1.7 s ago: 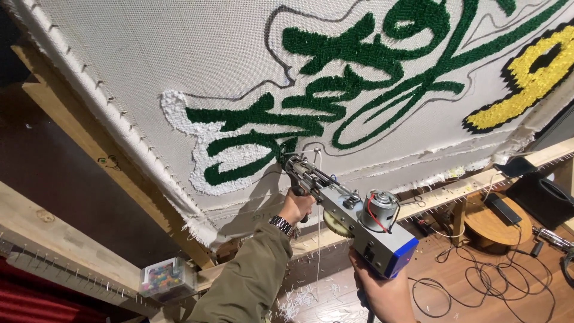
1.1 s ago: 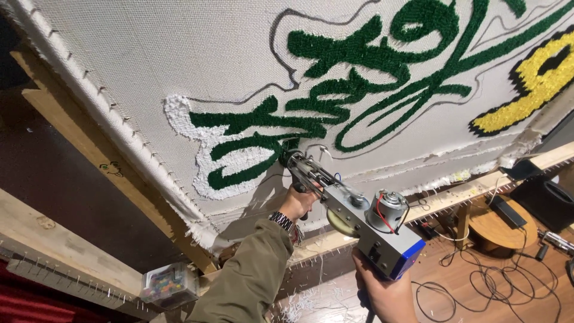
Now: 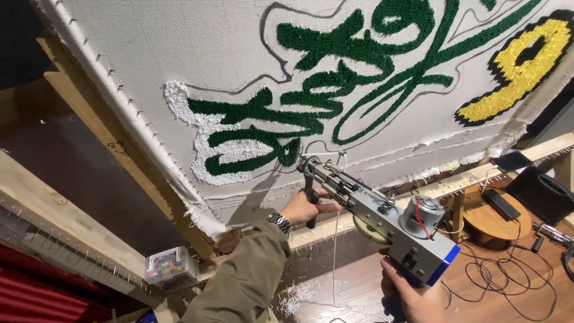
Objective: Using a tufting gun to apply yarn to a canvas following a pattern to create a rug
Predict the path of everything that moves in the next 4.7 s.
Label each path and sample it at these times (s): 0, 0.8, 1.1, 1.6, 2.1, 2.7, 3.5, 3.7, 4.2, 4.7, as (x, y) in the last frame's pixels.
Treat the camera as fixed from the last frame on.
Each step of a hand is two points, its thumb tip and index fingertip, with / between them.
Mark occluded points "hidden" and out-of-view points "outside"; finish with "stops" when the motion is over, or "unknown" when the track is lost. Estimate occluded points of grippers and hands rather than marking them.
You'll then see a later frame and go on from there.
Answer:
silver and blue tufting gun: (382, 221) (308, 248) (294, 254) (293, 245) (305, 249) (309, 258) (307, 255) stops
thin metal tweezers: hidden hidden (354, 229) (364, 208) (377, 183) (307, 155) (302, 151) (305, 150) (309, 155) (304, 152)
white yarn strand: (336, 238) (282, 274) hidden hidden hidden hidden hidden hidden hidden hidden
left hand: (332, 209)/(330, 195) (273, 266)/(273, 273) (254, 275)/(250, 295) (255, 278)/(252, 287) (265, 275)/(266, 287) (266, 270)/(266, 284) (262, 272)/(269, 286) (262, 271)/(259, 273) (264, 270)/(266, 281) (263, 272)/(267, 277)
right hand: (383, 262)/(388, 266) (358, 299)/(331, 278) (360, 233)/(361, 230) (356, 231)/(351, 230) (366, 196)/(366, 194) (295, 159)/(294, 154) (291, 153)/(291, 150) (294, 153)/(294, 151) (296, 158)/(296, 155) (293, 154)/(293, 151)

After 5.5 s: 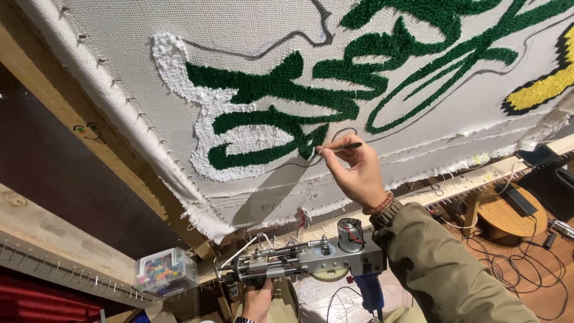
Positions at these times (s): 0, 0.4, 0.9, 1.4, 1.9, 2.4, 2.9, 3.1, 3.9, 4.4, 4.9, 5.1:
silver and blue tufting gun: (321, 258) (318, 257) (316, 260) (315, 261) (309, 268) (308, 268) (324, 235) (339, 223) (404, 232) (418, 231) (403, 217) (400, 213)
thin metal tweezers: (342, 147) (334, 145) (331, 143) (368, 151) (369, 194) (369, 216) hidden hidden hidden hidden hidden hidden
white yarn strand: hidden hidden hidden hidden hidden hidden (297, 268) (309, 267) (334, 281) (341, 266) (350, 251) (347, 250)
left hand: (271, 276)/(275, 284) (270, 276)/(270, 280) (269, 278)/(274, 290) (268, 281)/(274, 293) (264, 281)/(264, 289) (263, 277)/(261, 294) (279, 248)/(286, 254) (286, 237)/(290, 243) (340, 233)/(336, 241) (355, 218)/(344, 208) (345, 203)/(340, 196) (342, 201)/(336, 193)
right hand: (323, 154)/(326, 151) (319, 146)/(318, 144) (318, 146)/(317, 144) (355, 158)/(349, 159) (387, 222)/(378, 214) (384, 218)/(372, 206) (388, 247)/(362, 229) (398, 279)/(371, 255) (426, 286)/(431, 294) (427, 297)/(432, 303) (413, 278)/(405, 263) (409, 274)/(401, 260)

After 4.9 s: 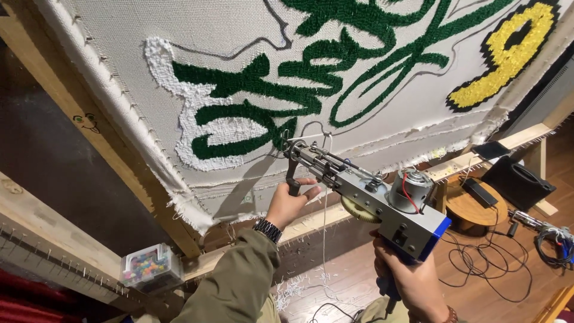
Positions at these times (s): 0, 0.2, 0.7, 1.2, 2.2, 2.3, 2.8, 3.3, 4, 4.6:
silver and blue tufting gun: (368, 196) (365, 193) (361, 193) (340, 184) (356, 189) (361, 190) (382, 198) (402, 201) (372, 194) (366, 189)
white yarn strand: (325, 229) (322, 228) (318, 224) (313, 222) (320, 224) (327, 226) (333, 229) (337, 230) (320, 228) (323, 225)
left hand: (319, 188)/(315, 184) (316, 187)/(312, 182) (316, 182)/(312, 179) (298, 167)/(297, 165) (315, 173)/(304, 165) (321, 181)/(307, 177) (339, 189)/(318, 183) (353, 185)/(345, 195) (334, 191)/(331, 199) (333, 187)/(332, 193)
right hand: (376, 244)/(370, 234) (373, 240)/(367, 231) (367, 240)/(363, 230) (348, 232)/(355, 215) (358, 235)/(360, 239) (364, 236)/(360, 226) (384, 244)/(378, 235) (404, 251)/(393, 234) (377, 239)/(370, 230) (372, 234)/(366, 225)

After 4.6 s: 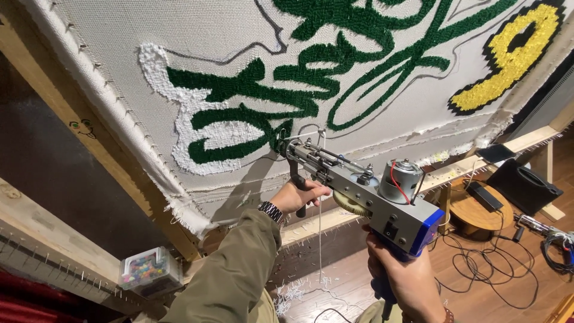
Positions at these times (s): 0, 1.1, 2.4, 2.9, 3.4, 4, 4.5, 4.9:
silver and blue tufting gun: (363, 193) (346, 189) (363, 193) (387, 202) (368, 199) (350, 194) (337, 189) (344, 187)
white yarn strand: (320, 229) (312, 225) (337, 231) (334, 230) (325, 232) (322, 229) (318, 225) (333, 234)
left hand: (331, 191)/(330, 196) (316, 180)/(302, 179) (323, 187)/(316, 185) (343, 189)/(317, 187) (333, 195)/(311, 192) (321, 185)/(316, 191) (309, 178)/(302, 182) (314, 173)/(312, 175)
right hand: (368, 238)/(362, 229) (349, 233)/(350, 236) (364, 242)/(364, 232) (386, 251)/(379, 238) (373, 247)/(366, 237) (349, 238)/(352, 248) (331, 228)/(337, 241) (336, 223)/(340, 238)

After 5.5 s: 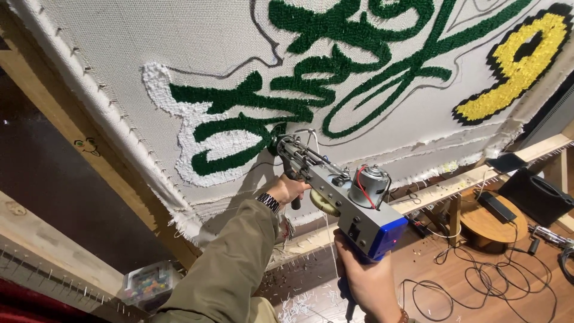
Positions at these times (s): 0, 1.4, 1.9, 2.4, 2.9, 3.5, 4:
silver and blue tufting gun: (341, 197) (378, 209) (365, 204) (346, 193) (345, 192) (353, 194) (353, 194)
white yarn strand: (331, 240) (344, 249) (334, 246) (329, 236) (329, 233) (336, 247) (330, 244)
left hand: (311, 186)/(302, 189) (339, 199)/(331, 205) (330, 198)/(314, 203) (314, 190)/(309, 193) (314, 190)/(316, 187) (320, 189)/(313, 193) (323, 185)/(318, 190)
right hand: (338, 244)/(351, 237) (382, 263)/(378, 256) (366, 252)/(375, 265) (340, 238)/(337, 238) (335, 234)/(335, 236) (348, 239)/(341, 235) (346, 238)/(347, 243)

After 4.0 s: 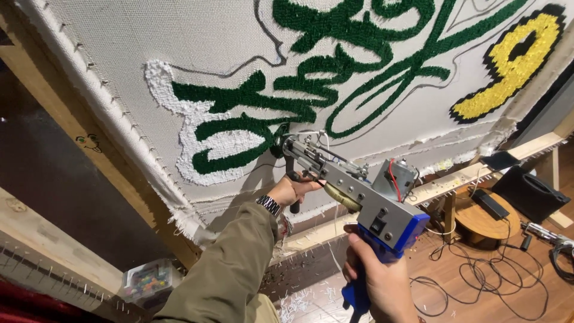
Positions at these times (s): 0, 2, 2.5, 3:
silver and blue tufting gun: (355, 191) (399, 240) (395, 247) (397, 247)
white yarn strand: (333, 240) (355, 261) (343, 271) (356, 277)
left hand: (325, 183)/(319, 188) (305, 203)/(295, 183) (333, 229)/(328, 231) (346, 225)/(331, 232)
right hand: (349, 234)/(350, 239) (404, 292)/(414, 267) unknown

